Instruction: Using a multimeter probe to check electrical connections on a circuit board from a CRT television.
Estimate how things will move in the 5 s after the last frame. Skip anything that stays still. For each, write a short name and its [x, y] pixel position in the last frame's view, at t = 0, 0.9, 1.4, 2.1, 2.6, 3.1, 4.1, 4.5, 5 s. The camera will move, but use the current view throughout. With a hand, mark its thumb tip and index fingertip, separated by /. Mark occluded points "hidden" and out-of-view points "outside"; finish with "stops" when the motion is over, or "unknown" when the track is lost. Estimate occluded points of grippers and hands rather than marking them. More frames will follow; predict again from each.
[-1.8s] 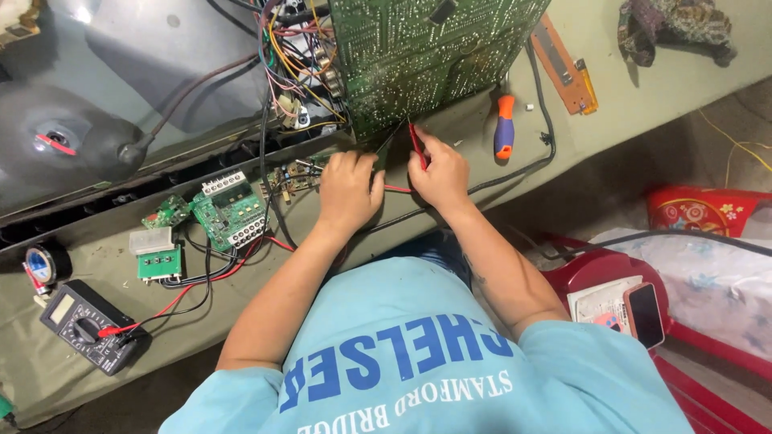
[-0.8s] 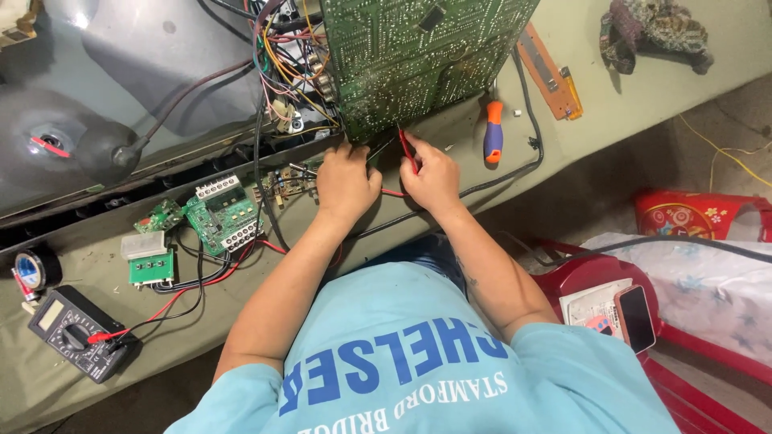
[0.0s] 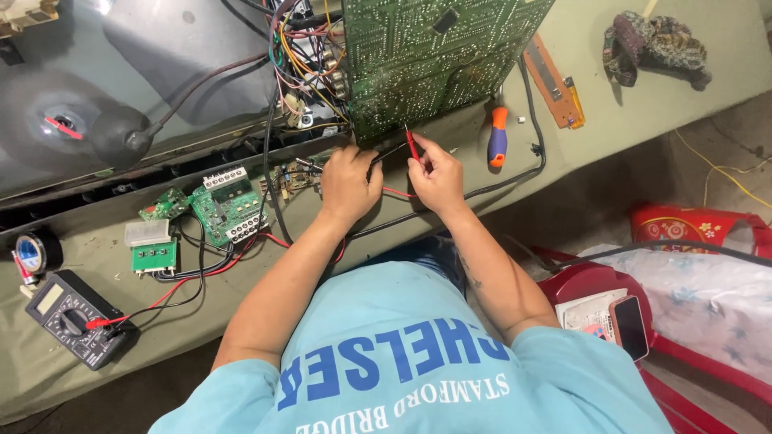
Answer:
red multimeter probe: [414, 148] [451, 135] [425, 140] stops
black multimeter probe: [382, 156] [391, 143] [390, 139] [389, 135] stops
left hand: [378, 165]/[375, 156] [380, 159]/[378, 152] [373, 161]/[383, 139] [375, 158]/[387, 134] stops
right hand: [413, 161]/[413, 136] [448, 145]/[451, 118] [424, 150]/[424, 137] [424, 149]/[421, 131] stops

